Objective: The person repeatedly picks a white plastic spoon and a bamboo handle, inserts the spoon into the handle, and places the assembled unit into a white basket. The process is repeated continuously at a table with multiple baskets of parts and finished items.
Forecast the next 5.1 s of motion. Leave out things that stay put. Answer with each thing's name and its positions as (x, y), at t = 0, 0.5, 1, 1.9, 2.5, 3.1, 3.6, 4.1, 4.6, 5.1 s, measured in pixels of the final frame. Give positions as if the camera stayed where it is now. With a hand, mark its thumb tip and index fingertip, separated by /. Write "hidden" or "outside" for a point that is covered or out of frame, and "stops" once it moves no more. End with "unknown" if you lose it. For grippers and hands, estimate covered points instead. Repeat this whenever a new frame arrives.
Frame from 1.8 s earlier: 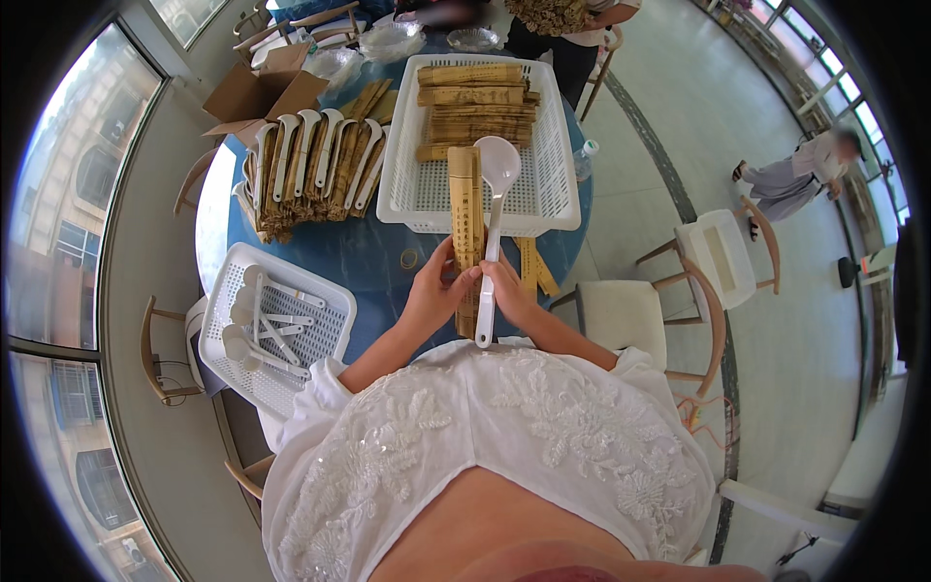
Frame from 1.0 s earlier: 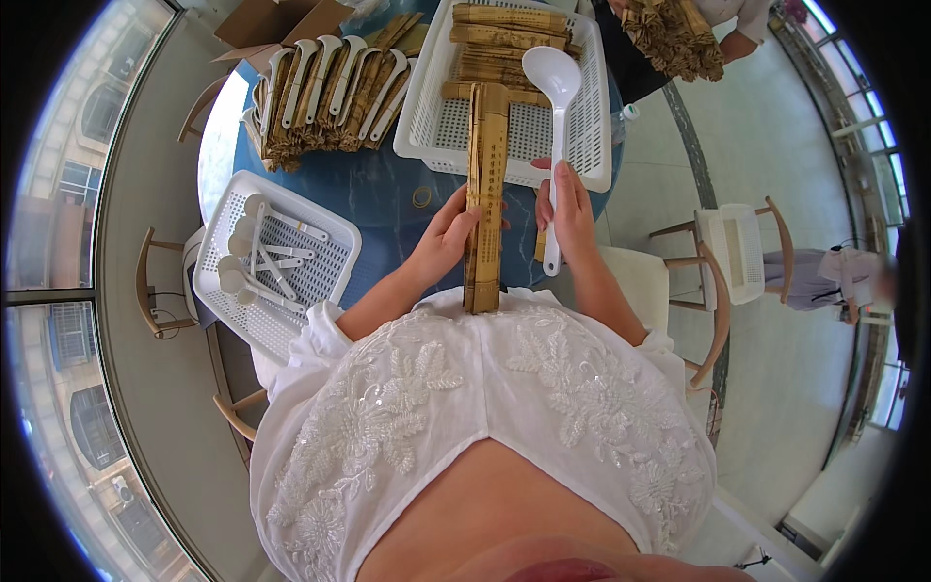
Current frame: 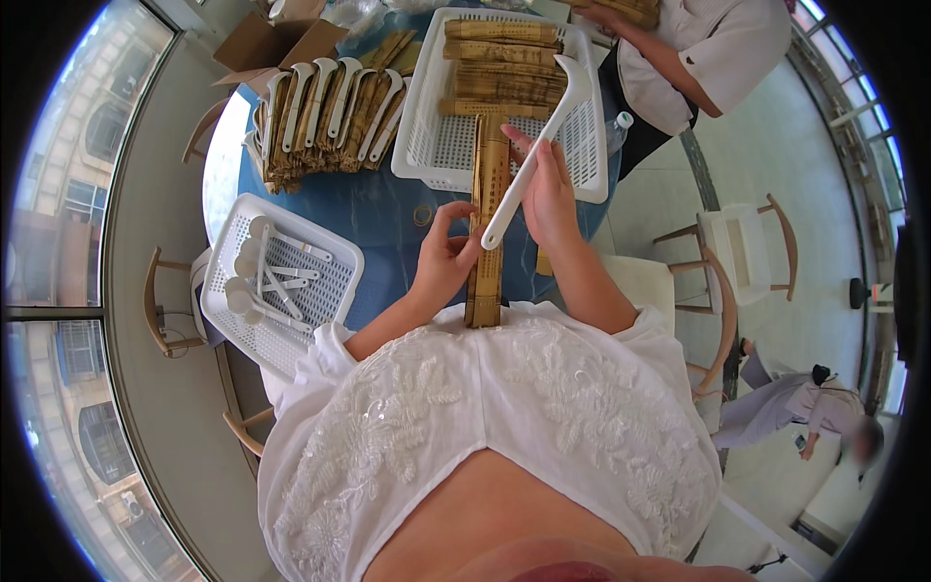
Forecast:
white plastic ladle: (541, 145) (545, 144) (542, 146) (523, 122) (508, 114) (471, 164) (480, 185) (483, 190) (470, 194) (472, 191)
left hand: (482, 230)/(470, 212) (487, 238)/(483, 218) (479, 234)/(483, 219) (474, 232)/(473, 225) (471, 232)/(472, 228) (466, 230)/(467, 227) (476, 232)/(475, 228) (486, 242)/(483, 225) (486, 257)/(459, 192) (477, 252)/(458, 187)
right hand: (546, 139)/(526, 134) (552, 143)/(534, 140) (545, 140)/(527, 136) (525, 111)/(508, 113) (500, 109)/(489, 111) (464, 182)/(470, 177) (478, 202)/(503, 145) (492, 214)/(515, 170) (489, 213)/(500, 177) (485, 209)/(497, 174)

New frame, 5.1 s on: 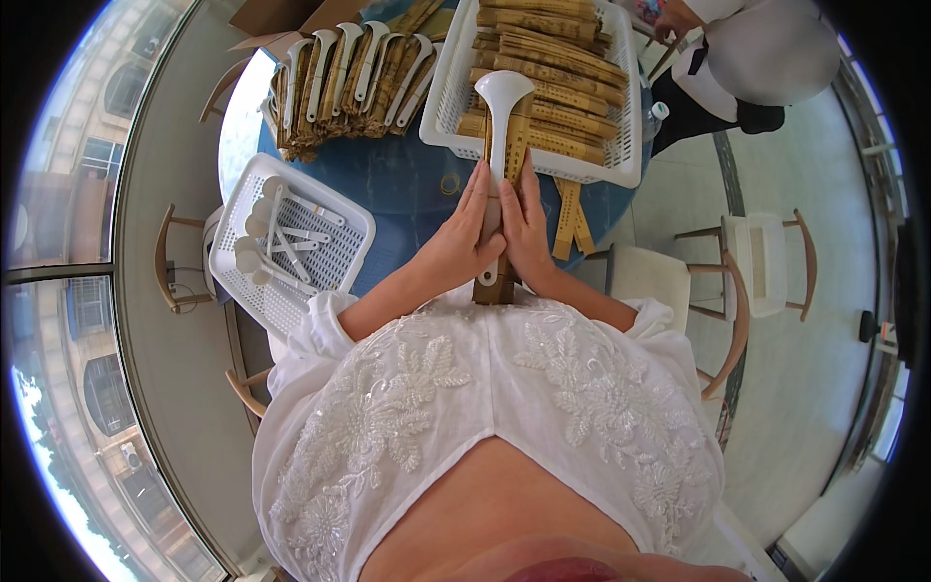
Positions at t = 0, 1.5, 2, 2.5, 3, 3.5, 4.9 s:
white plastic ladle: (496, 166) (286, 74) (305, 62) (305, 75) stops
bundle of brown paper-sleeved sticks: (506, 194) (278, 86) (292, 72) (292, 79) (291, 86) stops
white plastic ladle: (275, 271) hidden hidden hidden hidden (279, 269) (549, 186)
left hand: (495, 229)/(481, 160) (291, 110)/(276, 96) (310, 93)/(288, 86) (296, 90)/(283, 88) (261, 124)/(258, 125) (315, 276)/(302, 281) (498, 248)/(495, 249)
right hand: (507, 186)/(524, 150) (507, 221)/(496, 218) (502, 221)/(491, 220) (501, 221)/(491, 219) (503, 221)/(492, 219) (497, 235)/(486, 234) (534, 191)/(511, 200)

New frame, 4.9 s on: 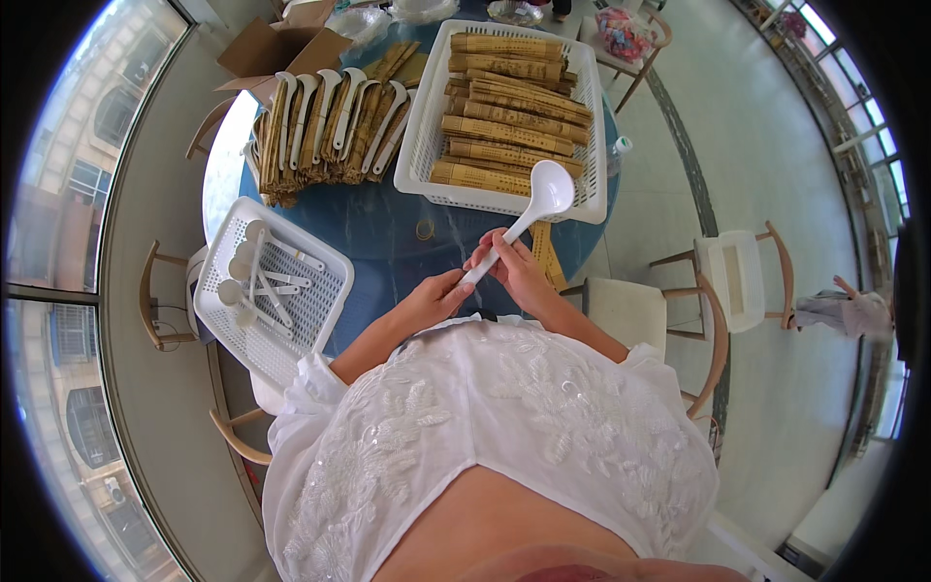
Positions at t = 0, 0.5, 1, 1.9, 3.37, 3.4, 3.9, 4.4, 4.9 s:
white plastic ladle: (515, 228) (593, 267) (604, 267) (577, 227) (490, 161) stops
bundle of brown paper-sleeved sticks: (489, 179) (504, 183) (511, 182) (453, 219) (457, 256) stops
left hand: (470, 289)/(468, 291) (499, 189)/(501, 168) (495, 185)/(500, 172) (445, 223)/(466, 210) (446, 248)/(447, 235) (447, 250)/(446, 236) (447, 251)/(444, 239) (445, 253)/(447, 238) (453, 255)/(454, 243)
right hand: (502, 234)/(481, 243) (597, 259)/(577, 266) (612, 257)/(591, 263) (584, 219)/(565, 215) (501, 125)/(482, 140) (500, 125)/(482, 139) (505, 116)/(484, 128) (504, 118)/(481, 127) (510, 122)/(485, 128)

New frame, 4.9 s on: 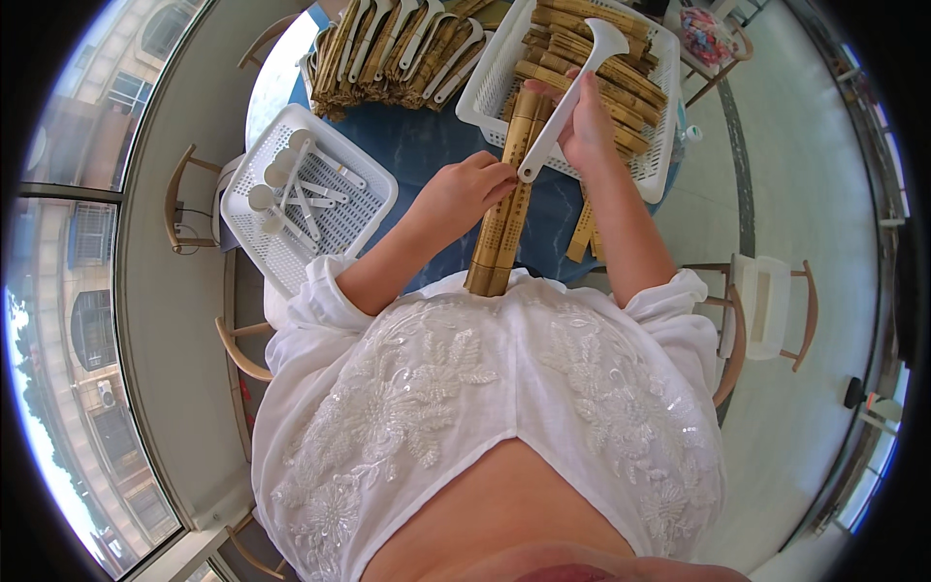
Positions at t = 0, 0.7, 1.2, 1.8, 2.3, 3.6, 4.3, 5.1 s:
white plastic ladle: (567, 102) (542, 103) (547, 88) (540, 84) (532, 79) (510, 111) (494, 144) (511, 149)
bundle of brown paper-sleeved sticks: (511, 189) (500, 194) (502, 194) (499, 191) (498, 191) (493, 188) (489, 181) (496, 175)
left hand: (510, 189)/(512, 178) (495, 199)/(492, 183) (502, 201)/(497, 182) (501, 203)/(495, 185) (503, 197)/(495, 184) (499, 197)/(491, 184) (488, 195)/(483, 189) (507, 199)/(500, 183)
right hand: (590, 74)/(564, 74) (559, 73)/(537, 79) (561, 58)/(539, 64) (548, 53)/(528, 62) (538, 48)/(519, 56) (494, 128)/(504, 81) (491, 165)/(507, 105) (504, 163)/(537, 110)

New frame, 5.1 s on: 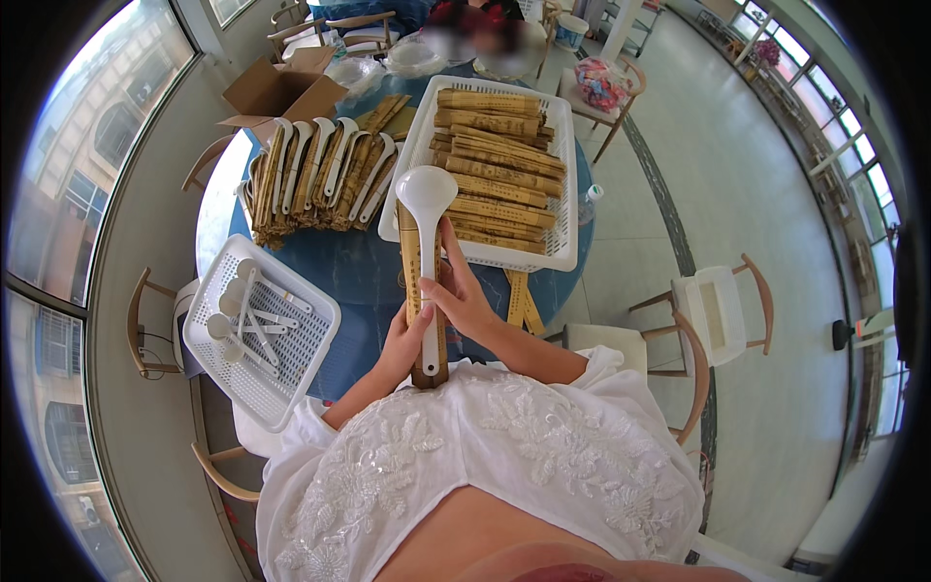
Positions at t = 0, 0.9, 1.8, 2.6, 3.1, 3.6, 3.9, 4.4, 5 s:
white plastic ladle: (428, 262) (445, 271) (422, 297) (248, 251) (261, 176) (271, 176) (254, 182) stops
bundle of brown paper-sleeved sticks: (419, 288) (433, 291) (412, 309) (246, 265) (258, 190) (266, 188) (250, 192) stops
left hand: (433, 307)/(425, 293) (452, 329)/(455, 322) (446, 349)/(441, 332) (268, 281)/(266, 278) (269, 193)/(268, 201) (272, 189)/(262, 184) (241, 207)/(237, 197) (300, 327)/(301, 313) (270, 352)/(263, 354)
right hand: (423, 278)/(444, 222) (449, 242)/(435, 224) (417, 259)/(403, 245) (395, 323)/(390, 317) (450, 350)/(446, 344) (440, 359)/(438, 354) (438, 357)/(433, 353) (506, 248)/(510, 235) (516, 211)/(521, 187)

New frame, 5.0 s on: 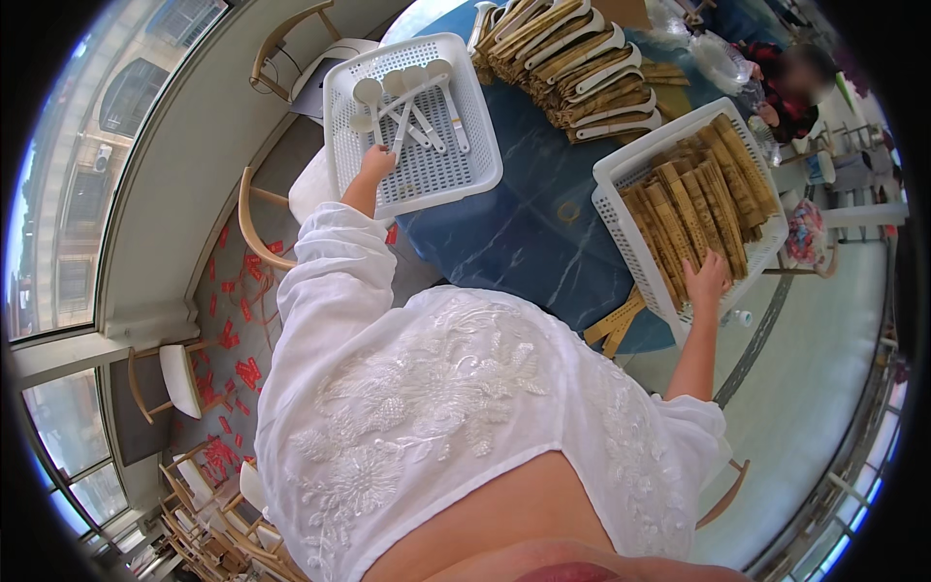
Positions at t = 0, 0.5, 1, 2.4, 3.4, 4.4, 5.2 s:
white plastic ladle: (375, 122) (377, 123) (368, 127) (631, 244) (735, 285) (649, 190) (634, 180)
bundle of brown paper-sleeved sticks: (687, 218) (687, 218) (688, 213) (614, 297) (601, 258) (577, 242) (574, 240)
left hand: (394, 154)/(385, 148) (388, 140)/(379, 140) (376, 136)/(378, 137) (607, 289)/(617, 250) (588, 272)/(588, 243) (557, 243)/(561, 228) (553, 247)/(556, 236)
right hand: (688, 261)/(708, 249) (693, 265)/(717, 261) (689, 262)/(711, 258) (664, 260)/(663, 242) (746, 269)/(733, 249) (680, 173)/(662, 165) (651, 158)/(634, 153)

